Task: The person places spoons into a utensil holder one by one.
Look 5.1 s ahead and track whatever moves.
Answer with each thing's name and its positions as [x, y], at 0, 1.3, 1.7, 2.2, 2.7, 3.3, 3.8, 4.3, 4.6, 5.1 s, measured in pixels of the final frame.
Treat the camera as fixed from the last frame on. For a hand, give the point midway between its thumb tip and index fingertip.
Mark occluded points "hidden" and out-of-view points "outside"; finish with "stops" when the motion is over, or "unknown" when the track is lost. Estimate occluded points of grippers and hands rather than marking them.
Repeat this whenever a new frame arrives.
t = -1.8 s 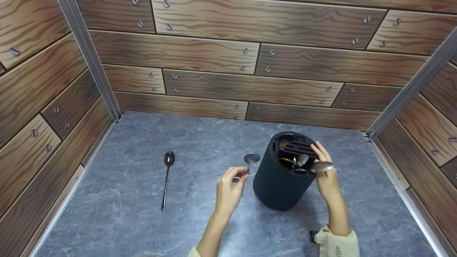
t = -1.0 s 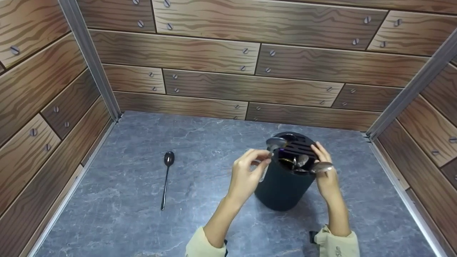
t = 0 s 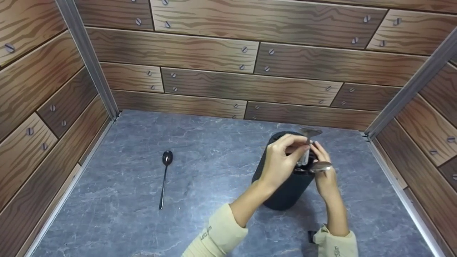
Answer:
silver spoon: [308, 143] [319, 164] stops
left hand: [313, 147] [278, 156] [260, 162] [233, 166] [216, 169] [196, 172] [180, 173] [174, 179] [172, 179] [176, 182]

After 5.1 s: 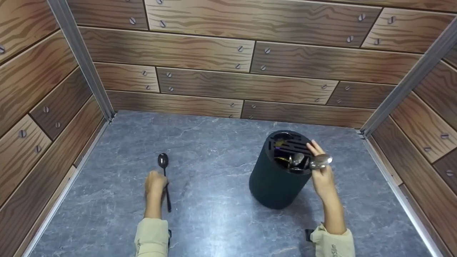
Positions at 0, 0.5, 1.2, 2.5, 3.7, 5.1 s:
long black spoon: [166, 179] [172, 176] [182, 168] [220, 174] [252, 149] hidden
left hand: [173, 182] [182, 178] [192, 169] [228, 175] [259, 152] [293, 149]

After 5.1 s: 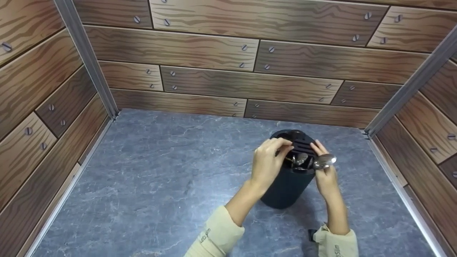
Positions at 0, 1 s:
left hand: [297, 148] [277, 152]

